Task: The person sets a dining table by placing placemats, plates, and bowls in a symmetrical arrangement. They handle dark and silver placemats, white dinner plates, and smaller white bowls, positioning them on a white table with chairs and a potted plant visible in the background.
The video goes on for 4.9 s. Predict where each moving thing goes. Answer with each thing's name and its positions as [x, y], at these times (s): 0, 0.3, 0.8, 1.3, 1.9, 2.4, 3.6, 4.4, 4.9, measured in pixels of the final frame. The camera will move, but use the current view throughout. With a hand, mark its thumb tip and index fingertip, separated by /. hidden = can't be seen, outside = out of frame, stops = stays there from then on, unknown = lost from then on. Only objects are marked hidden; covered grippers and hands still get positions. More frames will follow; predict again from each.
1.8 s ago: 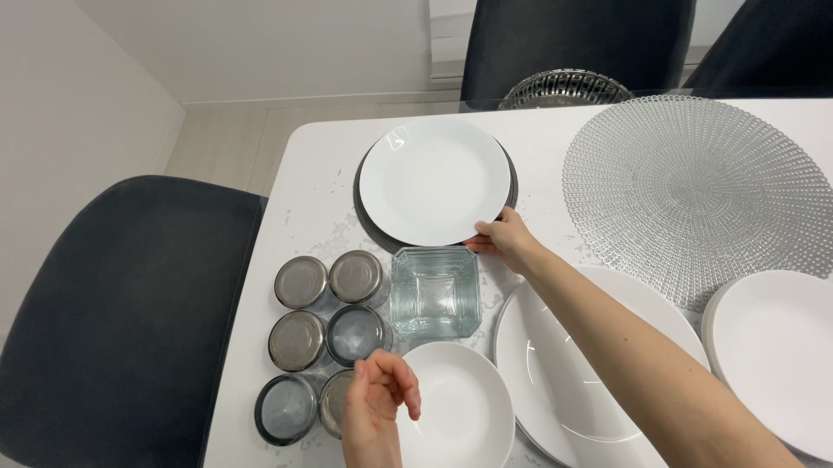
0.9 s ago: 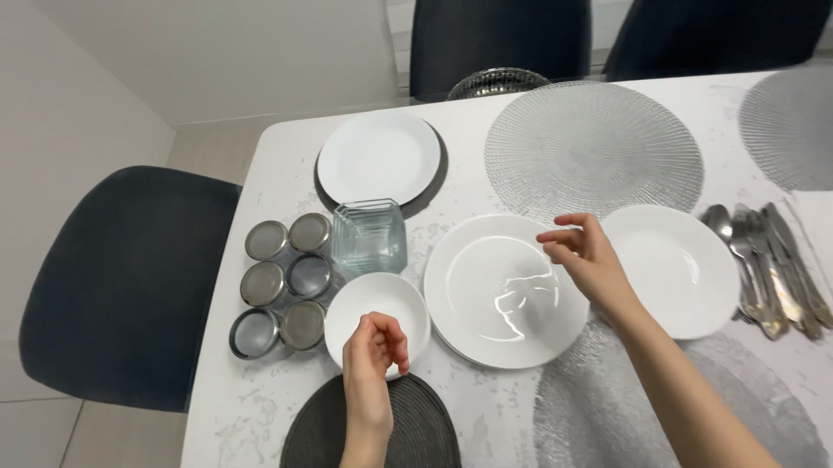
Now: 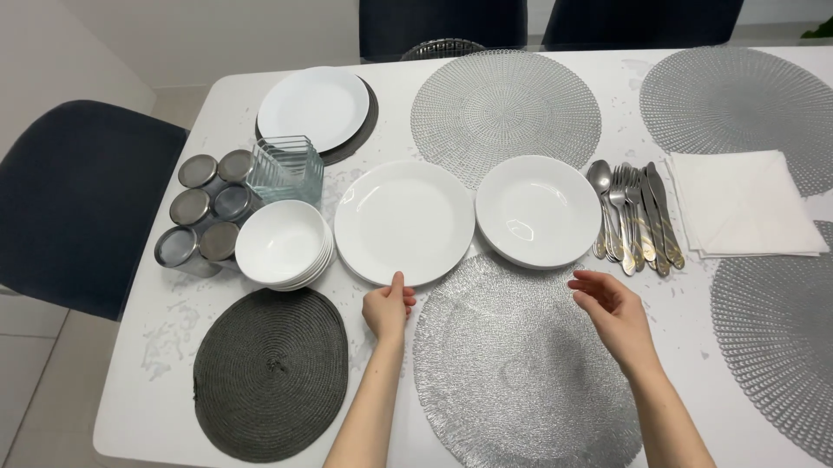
white dinner plate: [405, 224] [403, 226] [403, 228] [404, 227] [421, 252] [442, 282] [266, 381] [271, 375] [275, 375]
left hand: [402, 276]/[413, 293] [399, 281]/[410, 293] [399, 283]/[411, 293] [398, 279]/[406, 297] [401, 316]/[400, 343] [375, 330]/[361, 364] [201, 386]/[185, 410] [206, 378]/[184, 397] [211, 375]/[197, 401]
right hand: [571, 296]/[573, 272] [574, 298]/[576, 273] [563, 298]/[564, 274] [568, 300]/[568, 276] [575, 293]/[560, 278] [518, 215]/[508, 228] [345, 383]/[350, 383] [347, 378]/[357, 377] [344, 378]/[355, 374]

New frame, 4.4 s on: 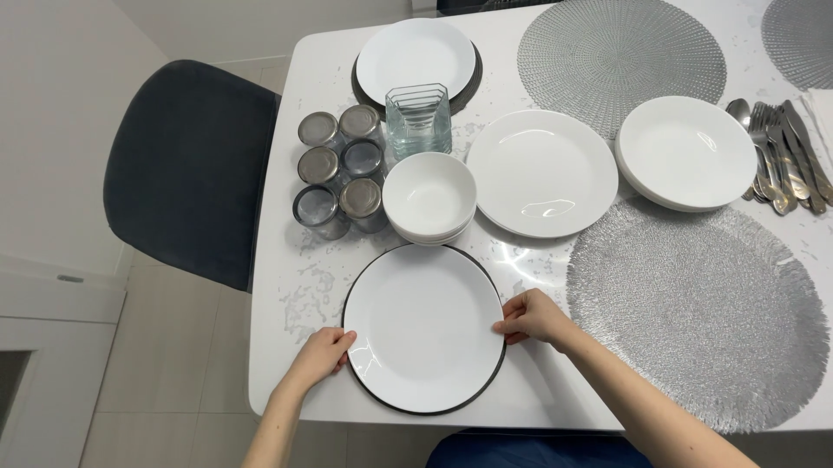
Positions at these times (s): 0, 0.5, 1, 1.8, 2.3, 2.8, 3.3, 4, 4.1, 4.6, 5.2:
white dinner plate: [424, 328] [423, 327] [371, 331] stops
white dinner plate: [541, 173] [541, 173] [541, 173] [541, 173] [540, 174] [530, 176] [533, 174] [567, 160] [571, 165] [665, 149] [685, 46]
left hand: [353, 335]/[338, 353] [357, 332]/[349, 357] [407, 273]/[413, 292] [533, 226]/[548, 243] [526, 232]/[543, 244] [521, 232]/[537, 242] [527, 235]/[541, 241] [556, 209]/[566, 224] [562, 218]/[574, 233] [616, 231]/[628, 261] [643, 171]/[652, 190]
right hand: [493, 329]/[504, 328] [495, 328]/[503, 325] [634, 264]/[626, 253] [791, 228]/[774, 217] [771, 228]/[753, 219] [766, 230]/[746, 221] [755, 238]/[735, 228] [754, 236]/[734, 225] [745, 230]/[723, 221] [704, 207]/[682, 197] [700, 114]/[703, 110]

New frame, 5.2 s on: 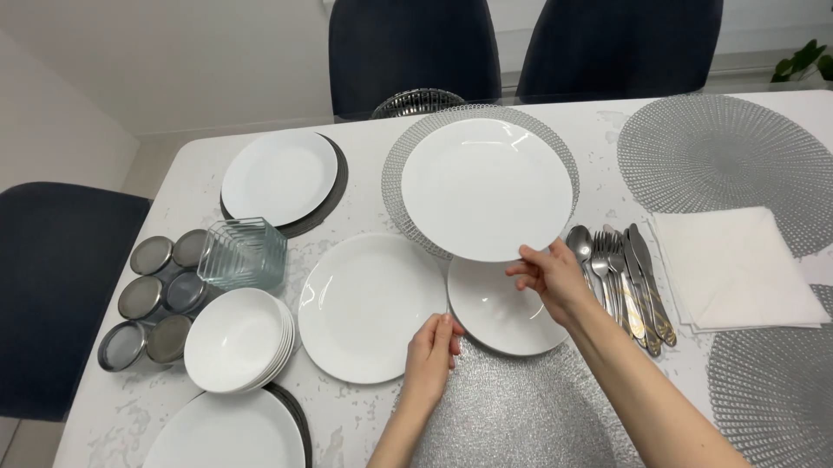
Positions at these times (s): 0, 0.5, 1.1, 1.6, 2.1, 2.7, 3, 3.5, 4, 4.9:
white dinner plate: [487, 190] [478, 169] [481, 172] stops
white dinner plate: [374, 308] [374, 308] [374, 308] [374, 308] [374, 308] [374, 308] [372, 308] [370, 308] [371, 309] [465, 372]
left hand: [447, 317]/[461, 335] [420, 326]/[442, 345] [412, 324]/[436, 342] [411, 325]/[438, 341] [398, 336]/[427, 354] [375, 364]/[397, 384] [373, 353]/[388, 367] [370, 358]/[384, 368] [369, 353]/[380, 367] [395, 431]/outside
right hand: [520, 250]/[528, 243] [501, 211]/[511, 208] [508, 214]/[519, 213] [520, 208]/[518, 219] [533, 211]/[528, 212] [577, 365]/[565, 343] [572, 391]/[556, 370] [575, 395]/[558, 374] [580, 395]/[565, 373] [598, 331]/[573, 339]

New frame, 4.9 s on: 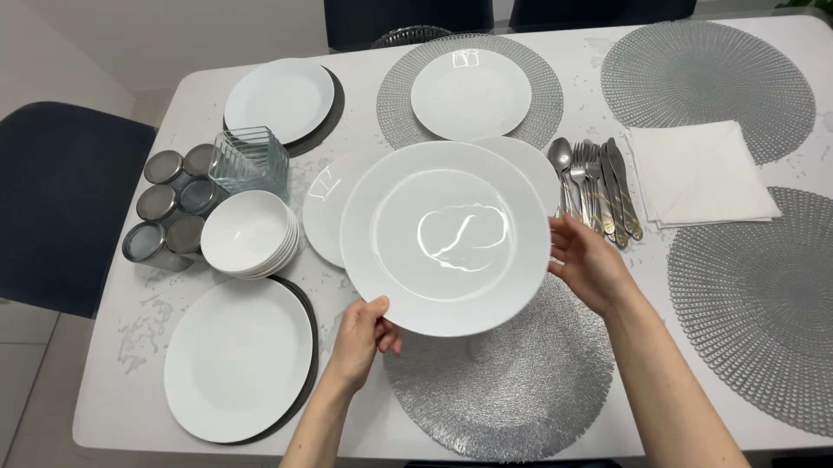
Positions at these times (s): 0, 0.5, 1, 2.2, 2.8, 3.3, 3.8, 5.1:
white dinner plate: [445, 238] [508, 351] [495, 349] [486, 339] stops
white dinner plate: [341, 205] [341, 205] [341, 205] [341, 205] [341, 205] [361, 203] [357, 204] [384, 232]
left hand: [385, 297]/[383, 334] [432, 369]/[414, 393] [422, 357]/[406, 377] [389, 296]/[397, 320] [363, 262]/[376, 280] [363, 268]/[375, 281] [356, 267]/[369, 281] [370, 288]/[391, 319]
right hand: [566, 217]/[545, 226] [590, 318]/[582, 310] [569, 324]/[560, 325] [570, 297]/[570, 290] [559, 280]/[556, 273] [559, 286]/[556, 278] [556, 287]/[553, 280] [537, 276]/[506, 283]

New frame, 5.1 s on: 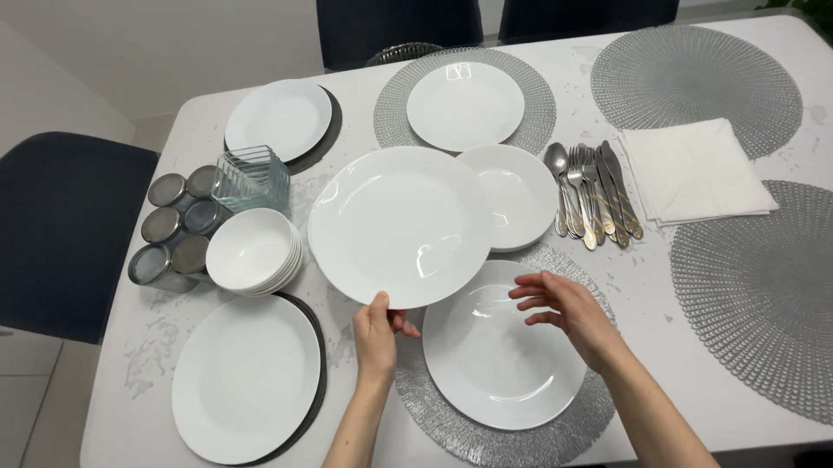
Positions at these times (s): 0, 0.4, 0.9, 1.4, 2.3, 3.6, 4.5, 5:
white dinner plate: [400, 227] [492, 230] [635, 206] [708, 116] [702, 84] stops
left hand: [380, 293]/[402, 323] [453, 298]/[472, 341] [597, 272]/[610, 314] [585, 224]/[590, 225] [569, 219]/[577, 221] [572, 223]/[583, 223] [524, 262]/[538, 263] [413, 283]/[421, 293]
right hand: [545, 273]/[515, 282] [564, 284]/[543, 305] [685, 265]/[667, 280] [742, 173]/[720, 177] [713, 127]/[712, 133] [720, 149]/[733, 159] [738, 169]/[744, 163] [646, 220]/[644, 200]

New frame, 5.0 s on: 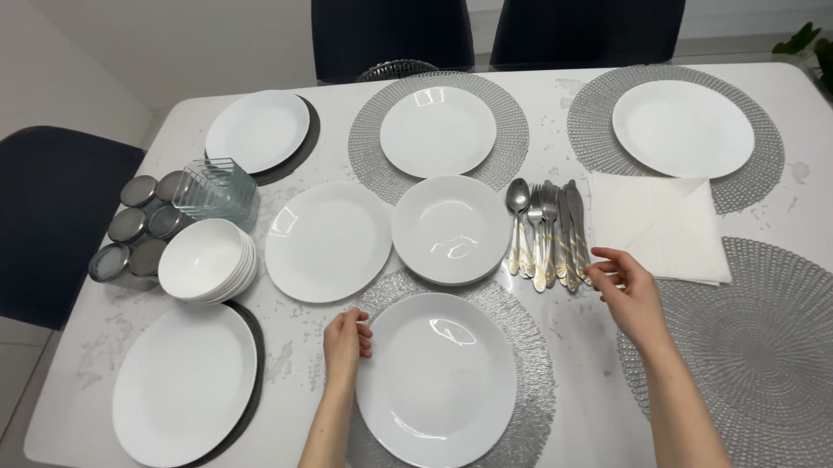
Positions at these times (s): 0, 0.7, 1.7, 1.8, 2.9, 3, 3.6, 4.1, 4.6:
white dinner plate: [329, 242] [329, 242] [324, 255] [324, 259] [539, 357] [588, 360] [759, 364] [781, 367] [776, 366]
left hand: [358, 309]/[367, 319] [327, 279]/[337, 302] [326, 294]/[333, 318] [326, 299]/[333, 322] [471, 384]/[458, 426] [517, 386]/[503, 430] [669, 372]/[653, 395] [695, 382]/[679, 406] [688, 383]/[685, 408]
right hand: [592, 273]/[595, 251] [520, 298]/[522, 277] [526, 305]/[529, 284] [529, 305]/[531, 284] [638, 296]/[610, 287] [688, 309]/[671, 298] [832, 336]/[822, 333] outside outside/[832, 346]

